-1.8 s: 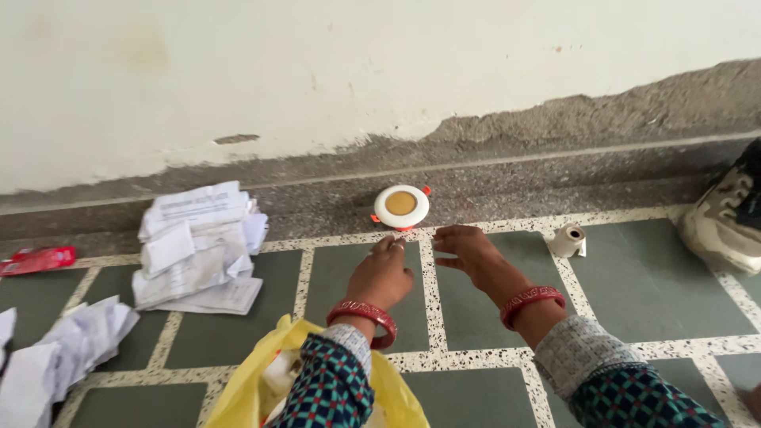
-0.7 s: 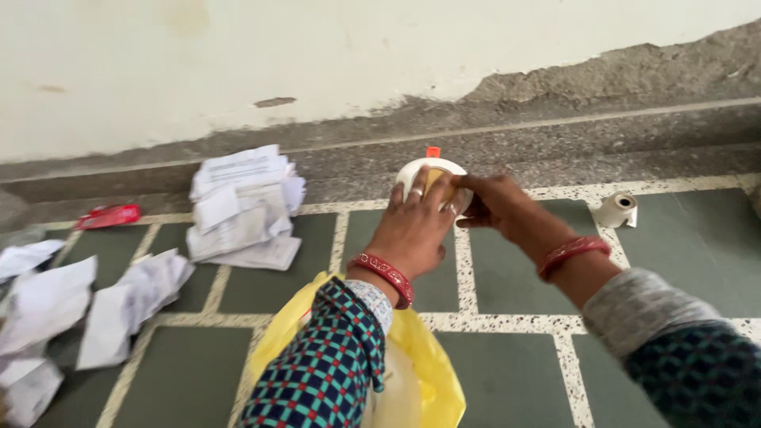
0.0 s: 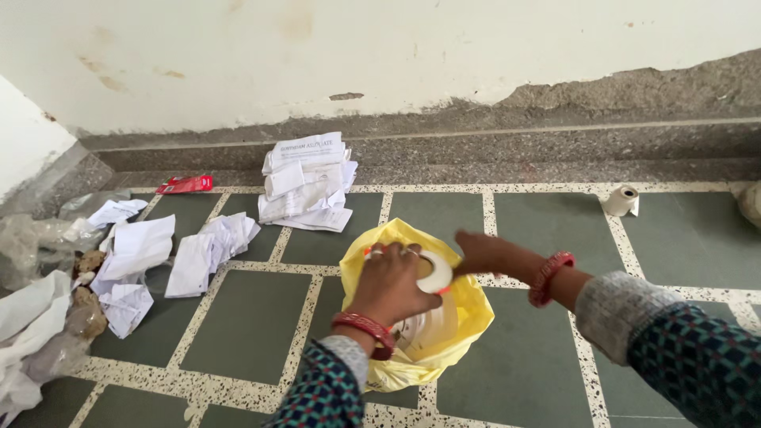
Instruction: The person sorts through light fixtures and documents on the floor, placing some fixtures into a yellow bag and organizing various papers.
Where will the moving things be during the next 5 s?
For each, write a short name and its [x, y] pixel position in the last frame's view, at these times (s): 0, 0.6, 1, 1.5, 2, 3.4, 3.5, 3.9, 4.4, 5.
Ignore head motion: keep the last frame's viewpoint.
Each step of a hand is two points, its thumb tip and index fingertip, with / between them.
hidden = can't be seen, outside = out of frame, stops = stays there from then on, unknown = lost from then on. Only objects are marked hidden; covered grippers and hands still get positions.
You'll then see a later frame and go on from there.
yellow plastic bag: [419, 315] [409, 294] [411, 290] [419, 299] [397, 266] [441, 249] [443, 250] [454, 255] [366, 212] [362, 169]
left hand: [436, 301]/[415, 250] [412, 257]/[410, 241] [439, 272]/[435, 254] [368, 274]/[335, 245] [328, 207]/[317, 209] [393, 177]/[384, 178] [402, 179]/[394, 184] [403, 188]/[389, 186] [243, 179]/[223, 169] [274, 161]/[274, 172]
right hand: [451, 277]/[463, 246] [441, 225]/[441, 227] [442, 237]/[436, 227] [465, 255]/[477, 239] [442, 163]/[450, 159] [502, 143]/[506, 138] [505, 154]/[516, 144] [534, 140]/[539, 137] [402, 51]/[416, 6] outside

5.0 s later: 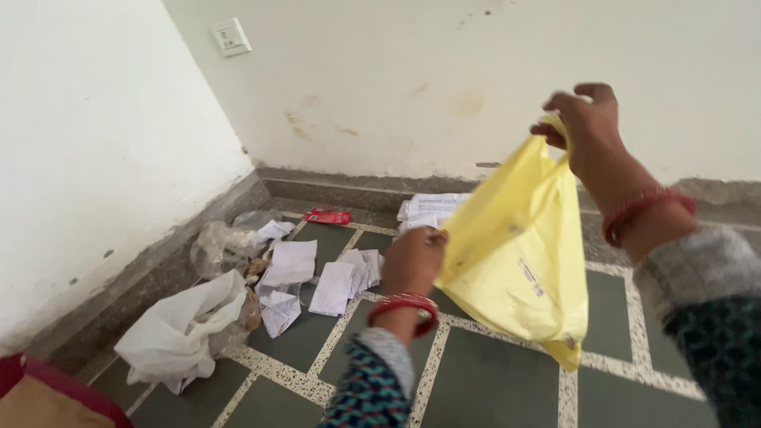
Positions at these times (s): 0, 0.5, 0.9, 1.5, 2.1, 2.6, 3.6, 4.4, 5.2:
yellow plastic bag: [523, 256] [547, 277] [541, 275] [549, 285] [544, 286] [544, 285] [475, 280] stops
left hand: [446, 234]/[438, 240] [488, 238]/[483, 249] [465, 219]/[462, 230] [479, 232]/[472, 233] [501, 191]/[491, 194] [471, 216]/[475, 221] [390, 232]/[396, 235] [362, 252]/[358, 266] [218, 325]/[213, 323]
right hand: [551, 107]/[572, 96] [515, 188]/[516, 180] [542, 273]/[540, 270] [575, 284]/[568, 240] [496, 238]/[495, 212] [536, 236]/[535, 225] [399, 254]/[375, 230] [359, 266]/[354, 263] [254, 360]/[243, 339]

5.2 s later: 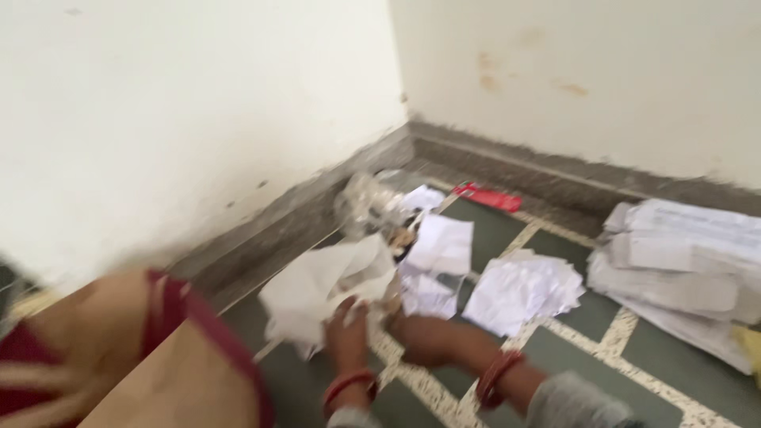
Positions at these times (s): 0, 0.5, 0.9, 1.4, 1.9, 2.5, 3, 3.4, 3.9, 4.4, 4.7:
white bag printed with a woman's picture: [323, 288] [341, 269] [392, 298] [451, 364] [554, 385] [516, 317] [487, 330] [496, 346] [483, 265] [480, 315] [470, 331]
left hand: [364, 303]/[356, 297] [355, 295]/[347, 296] [340, 272]/[328, 278] [399, 271]/[384, 272] [460, 316]/[442, 320] [526, 221]/[527, 221] [505, 224]/[470, 239] [510, 229]/[506, 239] [436, 268]/[436, 236] [468, 327]/[458, 290] [444, 264]/[437, 227]
right hand: [408, 360]/[392, 328] [413, 314]/[410, 260] [479, 255]/[483, 248] [491, 238]/[478, 231] [503, 241]/[497, 250] [558, 148]/[548, 144] [497, 200]/[481, 188] [524, 303]/[497, 284] [522, 226]/[525, 205] [535, 258]/[523, 255] [525, 264]/[495, 253]

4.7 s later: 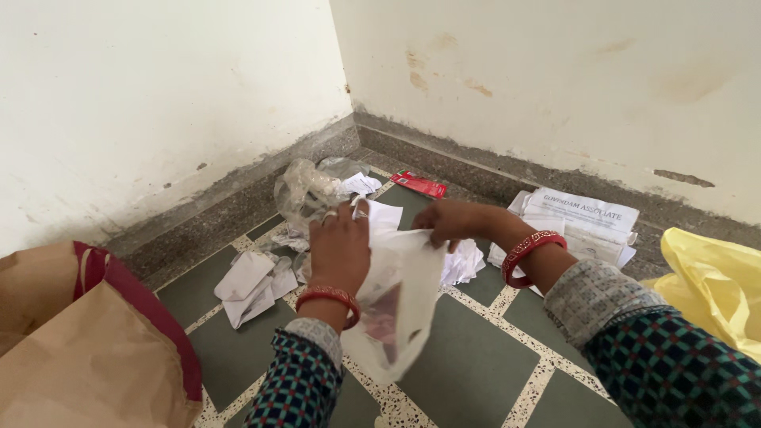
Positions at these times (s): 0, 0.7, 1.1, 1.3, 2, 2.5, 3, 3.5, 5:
yellow plastic bag: [711, 291] [711, 291] outside outside [745, 282] stops
white bag printed with a woman's picture: [392, 303] [431, 339] [434, 341] [429, 341] [415, 329] [415, 329] [415, 329] [403, 352] [374, 349]
long folded white paper: [555, 249] [555, 249] [555, 249] [555, 249] [555, 249] [551, 235] [564, 243] [556, 276] [465, 381]
left hand: [365, 242]/[361, 208] [472, 294]/[462, 290] [502, 301]/[482, 298] [494, 306]/[474, 288] [533, 248]/[528, 246] [549, 279]/[546, 274] [537, 287]/[511, 298] [535, 347]/[525, 325] [329, 378]/[338, 371]
right hand: [440, 244]/[418, 235] [534, 307]/[541, 291] [726, 325]/[726, 291] outside/[743, 324] [589, 271]/[593, 270] [571, 266]/[580, 268] [580, 258]/[579, 264] [568, 285]/[557, 274] [419, 299]/[407, 307]

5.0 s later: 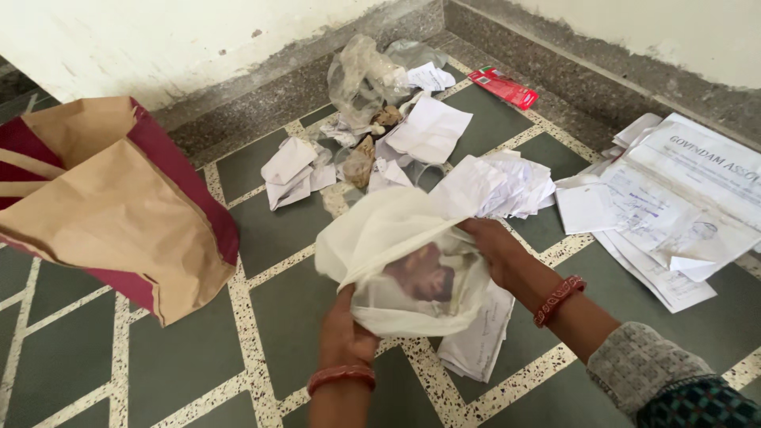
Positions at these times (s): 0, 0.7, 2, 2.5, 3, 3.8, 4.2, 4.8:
white bag printed with a woman's picture: [402, 264] [417, 277] [468, 276] [450, 259] [449, 255] [432, 254] [414, 252] [397, 248]
left hand: [343, 280]/[356, 276] [453, 289]/[406, 263] [431, 227]/[416, 202] [385, 238]/[397, 233] [363, 251]/[339, 243] [405, 277]/[404, 271] [412, 275]/[411, 273] [411, 280]/[403, 258]
right hand: [463, 223]/[447, 229] [448, 233]/[438, 252] [471, 208]/[464, 218] [510, 207]/[493, 205] [483, 204]/[470, 222] [461, 261]/[460, 257] [454, 287]/[441, 254] [445, 276]/[437, 265]

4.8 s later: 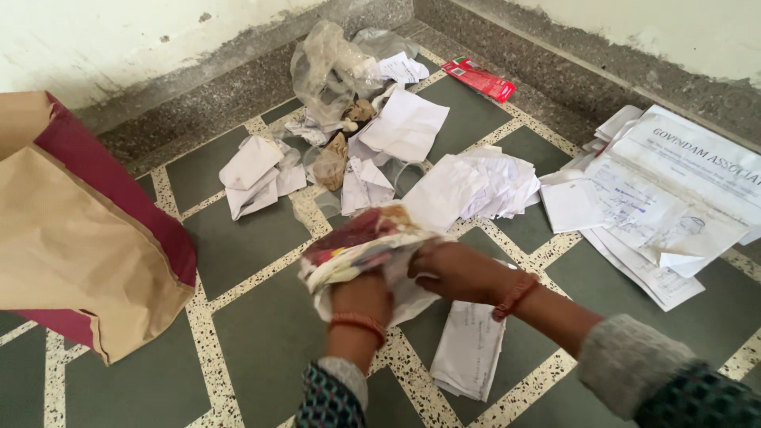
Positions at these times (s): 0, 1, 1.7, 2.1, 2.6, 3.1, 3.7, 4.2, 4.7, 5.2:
white bag printed with a woman's picture: [369, 259] [387, 270] [379, 262] [384, 244] [378, 272] [384, 257] stops
long folded white paper: [470, 341] [525, 299] [446, 251] [431, 263] stops
stamped Govindam Associate document: [673, 188] [673, 188] [673, 188] [673, 188] [673, 188] [673, 188] [673, 188] [661, 183] [599, 200] [593, 205]
left hand: [387, 291]/[376, 267] [481, 340]/[483, 317] [383, 268]/[378, 253] [409, 277]/[399, 264] [414, 279]/[391, 237] [506, 242]/[499, 223] [592, 257]/[589, 251] [599, 251]/[593, 243] [581, 222]/[579, 247] [583, 247]/[560, 243]
right hand: [422, 285]/[413, 273] [544, 257]/[538, 233] [463, 252]/[461, 241] [435, 262]/[437, 248] [440, 273]/[443, 239] [484, 262]/[479, 250] [695, 250]/[730, 229] [652, 227]/[663, 226] [628, 225]/[626, 231] [661, 239]/[654, 247]

